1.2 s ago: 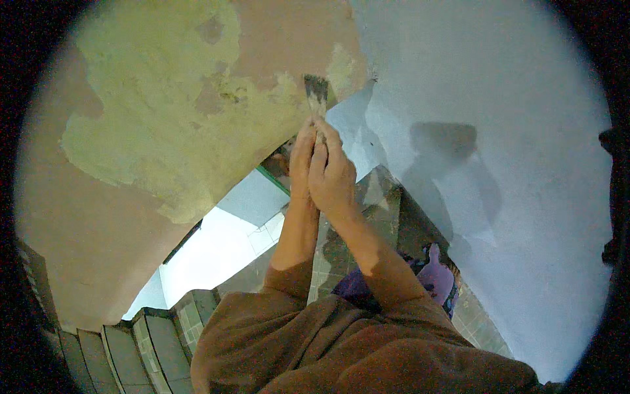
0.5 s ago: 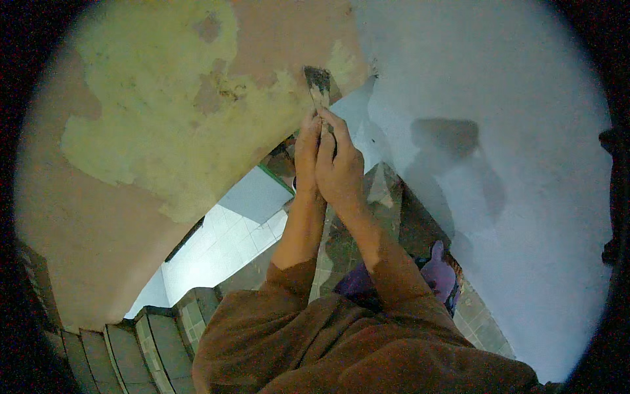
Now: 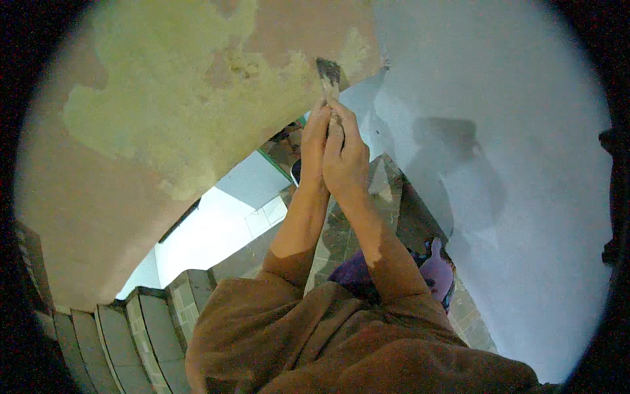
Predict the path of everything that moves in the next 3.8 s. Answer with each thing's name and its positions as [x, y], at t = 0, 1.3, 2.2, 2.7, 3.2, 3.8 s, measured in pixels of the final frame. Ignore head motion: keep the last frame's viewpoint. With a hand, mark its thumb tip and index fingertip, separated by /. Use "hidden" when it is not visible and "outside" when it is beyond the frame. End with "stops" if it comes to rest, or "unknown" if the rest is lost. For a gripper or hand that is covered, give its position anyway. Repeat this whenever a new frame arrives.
left hand: [328, 114]/[333, 104] [330, 103]/[337, 92] [332, 104]/[343, 107] [318, 104]/[331, 107] [319, 107]/[330, 110] [319, 101]/[329, 112]

